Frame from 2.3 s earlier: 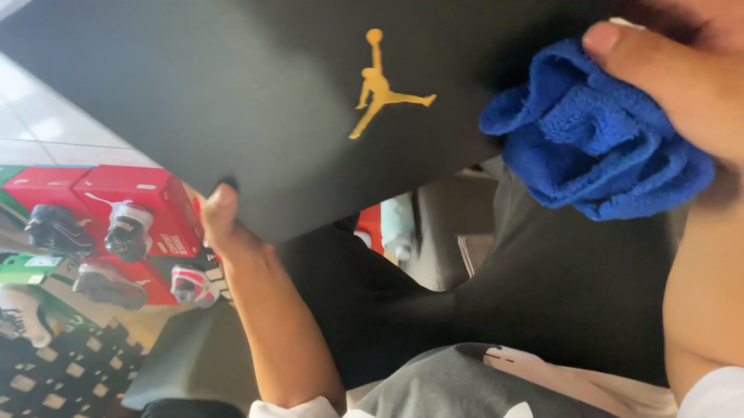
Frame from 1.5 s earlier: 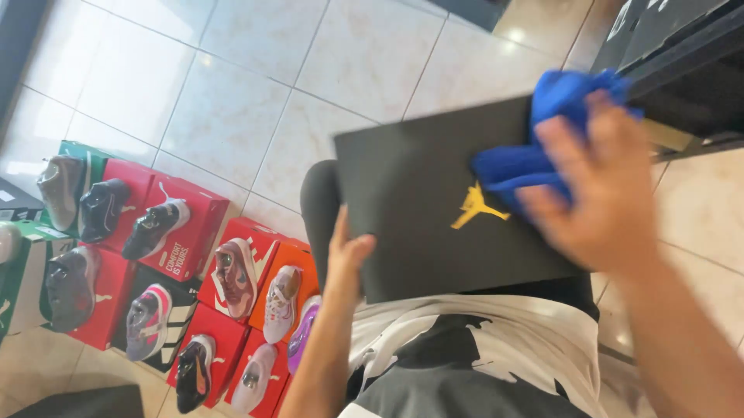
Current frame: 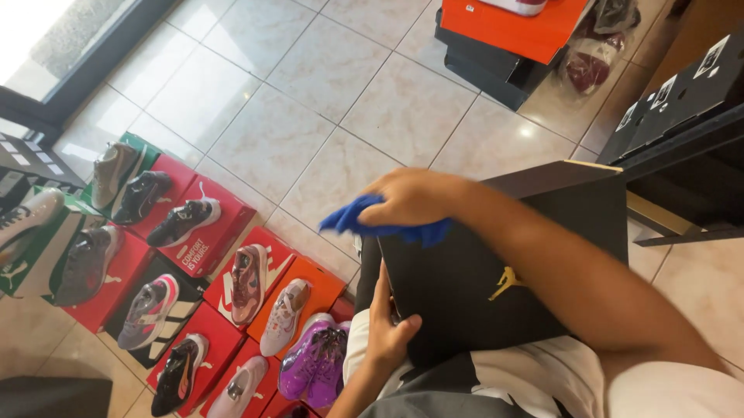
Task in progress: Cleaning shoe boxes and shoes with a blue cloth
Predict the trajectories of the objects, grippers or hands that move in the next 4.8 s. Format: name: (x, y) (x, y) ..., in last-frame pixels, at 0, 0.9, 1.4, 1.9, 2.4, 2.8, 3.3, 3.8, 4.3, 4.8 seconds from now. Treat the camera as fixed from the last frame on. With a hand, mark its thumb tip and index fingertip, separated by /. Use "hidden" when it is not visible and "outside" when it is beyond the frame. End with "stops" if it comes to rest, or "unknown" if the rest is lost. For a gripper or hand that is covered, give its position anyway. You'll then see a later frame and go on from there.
blue cloth: (378, 221) (564, 166) (556, 201) (515, 261) (476, 244) (538, 209) (602, 225) (615, 270) (623, 341) (590, 259)
black Jordan shoe box: (502, 269) (489, 231) (494, 225) (506, 218) (514, 222) (500, 220) (497, 232) (511, 238) (487, 245) (480, 225)
left hand: (415, 316)/(387, 256) (405, 259)/(384, 222) (413, 257)/(402, 214) (410, 252)/(400, 210) (413, 257)/(404, 219) (428, 250)/(427, 233) (451, 257)/(441, 217) (456, 255)/(451, 216) (463, 209)/(433, 172) (447, 205)/(410, 183)
right hand: (380, 209)/(380, 212) (533, 215)/(537, 165) (550, 258)/(531, 211) (517, 321)/(498, 273) (475, 302)/(458, 249) (498, 261)/(502, 209) (605, 206)/(589, 195) (625, 274)/(598, 267) (635, 330)/(629, 319) (607, 241)/(625, 222)

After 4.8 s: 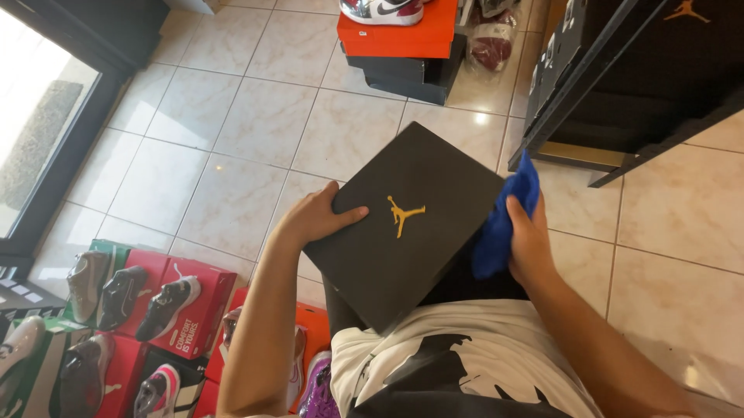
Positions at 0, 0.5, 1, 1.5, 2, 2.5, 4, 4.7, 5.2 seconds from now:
blue cloth: (506, 218) (415, 224) (417, 246) (434, 183) (413, 191) (409, 200) (283, 152) (244, 185) (226, 183)
black Jordan shoe box: (403, 221) (356, 191) (353, 184) (328, 204) (314, 205) (315, 201) (368, 202) (342, 181) (343, 183)
left hand: (367, 213)/(340, 205) (329, 208)/(305, 200) (323, 200)/(304, 198) (318, 262)/(291, 244) (316, 261)/(285, 246) (312, 260)/(282, 243) (250, 227)/(290, 200) (276, 226)/(270, 198) (276, 233)/(273, 208)
right hand: (509, 198)/(524, 178) (406, 223)/(409, 206) (402, 258)/(416, 221) (427, 175)/(435, 168) (392, 229)/(413, 189) (400, 231)/(409, 193) (279, 171)/(272, 113) (259, 224)/(229, 189) (237, 219)/(213, 186)

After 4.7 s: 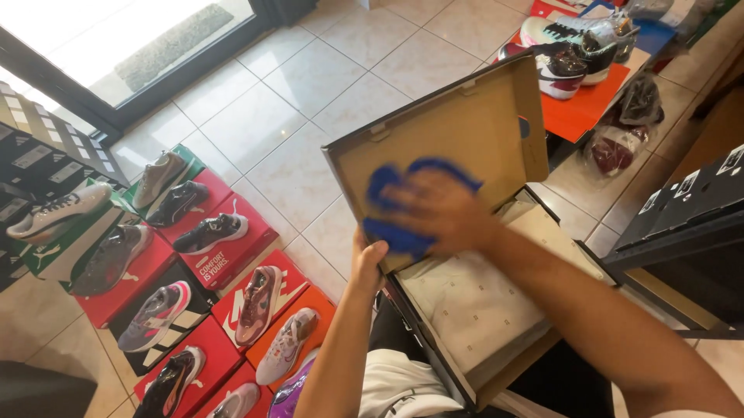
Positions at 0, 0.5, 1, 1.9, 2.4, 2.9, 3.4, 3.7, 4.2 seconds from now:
blue cloth: (409, 203) (395, 195) (400, 214) outside (681, 326) (639, 336) (561, 278) (522, 258) (492, 268)
black Jordan shoe box: (465, 226) (463, 228) (469, 228) (524, 259) (521, 298) (507, 294) (513, 199) (485, 191) (462, 218)
left hand: (385, 243)/(380, 212) (380, 249)/(379, 221) (384, 251)/(379, 228) (411, 351)/(441, 283) (466, 390)/(471, 348) (437, 348)/(418, 311) (433, 203)/(416, 167) (429, 190)/(405, 154) (421, 198)/(402, 190)
right hand: (412, 246)/(389, 199) (393, 233)/(379, 192) (397, 266)/(384, 232) (733, 370)/(663, 346) (679, 285)/(646, 259) (633, 295)/(625, 273) (595, 247)/(606, 238) (549, 237)/(559, 232) (512, 254)/(521, 255)

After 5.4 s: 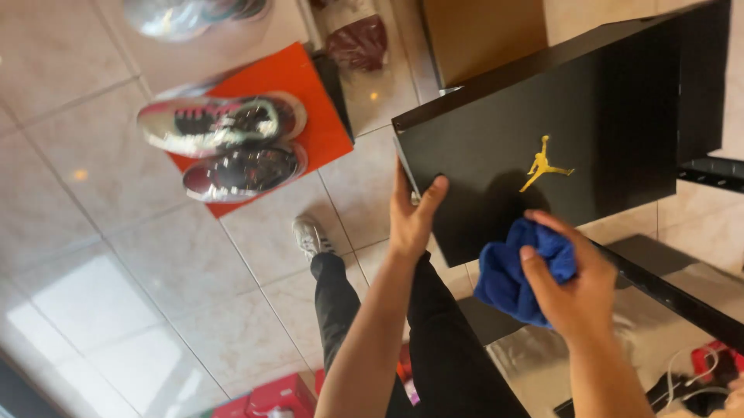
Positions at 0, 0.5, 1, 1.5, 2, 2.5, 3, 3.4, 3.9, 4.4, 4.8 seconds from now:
blue cloth: (521, 269) (553, 171) (580, 174) (584, 169) (584, 173) (587, 176) (587, 173) (550, 210) (318, 194) (275, 208) (306, 225)
black Jordan shoe box: (541, 157) (587, 144) (615, 139) (612, 145) (612, 149) (610, 150) (610, 150) (596, 173) stops
red, black and white sneaker in plastic wrap: (244, 172) (244, 172) (244, 172) (244, 172) (244, 172) (244, 172) (244, 172) (244, 172) (244, 172) (205, 171) (236, 197)
left hand: (442, 186)/(405, 150) (492, 152)/(455, 129) (542, 145)/(498, 124) (551, 136)/(507, 119) (556, 145)/(508, 122) (558, 147)/(511, 124) (559, 145)/(511, 123) (506, 164)/(506, 145) (239, 192)/(241, 184) (167, 182)/(159, 175) (188, 217)/(174, 207)
right hand: (530, 253)/(546, 211) (548, 173)/(582, 130) (556, 175)/(608, 135) (567, 166)/(606, 134) (567, 171)/(602, 140) (570, 170)/(604, 145) (574, 171)/(603, 147) (544, 218)/(568, 196) (310, 187)/(303, 165) (257, 187)/(279, 154) (285, 205)/(305, 168)

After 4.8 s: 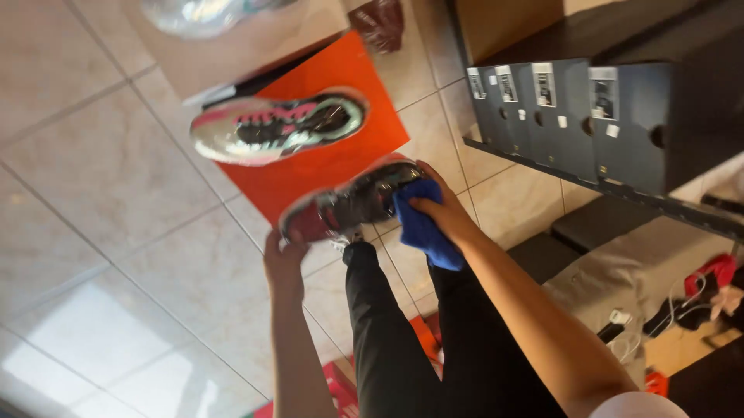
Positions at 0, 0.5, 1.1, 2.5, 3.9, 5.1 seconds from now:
blue cloth: (425, 221) (696, 234) outside outside (546, 224) (511, 221)
red, black and white sneaker in plastic wrap: (352, 203) (620, 149) outside outside hidden hidden
white, pink and mint sneaker in plastic wrap: (279, 128) (279, 128) (279, 128) (279, 128) (279, 128) (410, 192)
left hand: (297, 230)/(278, 222) (504, 220)/(489, 166) outside outside (315, 271)/(263, 277) (389, 299)/(341, 266)
right hand: (403, 203)/(412, 162) (710, 229)/outside outside outside (541, 229)/(572, 193) (509, 218)/(558, 207)

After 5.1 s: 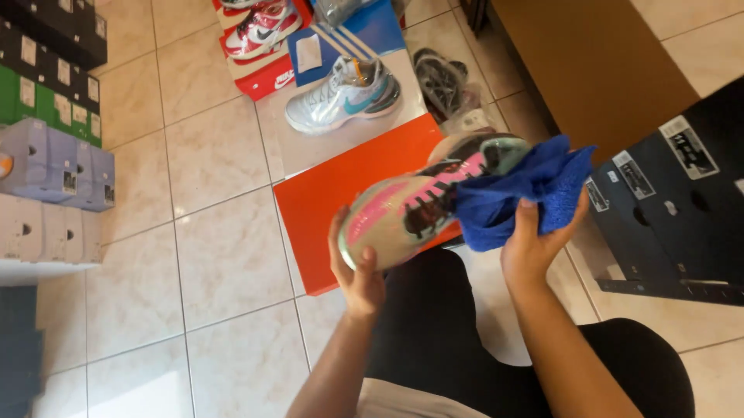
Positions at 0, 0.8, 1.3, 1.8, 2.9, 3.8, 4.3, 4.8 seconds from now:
blue cloth: (523, 195) (479, 196) (478, 211) (368, 257) (316, 298) (385, 218) (441, 220) (451, 302)
white, pink and mint sneaker in plastic wrap: (430, 203) (399, 191) (377, 196) (265, 270) (243, 370) stops
orange Nike shoe box: (366, 200) (366, 200) (368, 204) (261, 264) (253, 366) stops
black Jordan shoe box: (483, 127) (483, 127) (483, 127) (483, 127) (483, 127) (370, 216) (369, 244) (387, 318)
left hand: (367, 244)/(335, 205) (328, 217)/(317, 194) (303, 245)/(305, 236) (206, 349)/(216, 336) outside (319, 242)/(314, 242) (303, 278)/(303, 270) (330, 342)/(327, 333)
right hand: (520, 192)/(573, 170) (471, 182)/(484, 161) (480, 196)/(476, 191) (356, 253)/(361, 241) (319, 306)/(314, 274) (383, 230)/(384, 199) (445, 223)/(442, 220) (443, 302)/(460, 295)

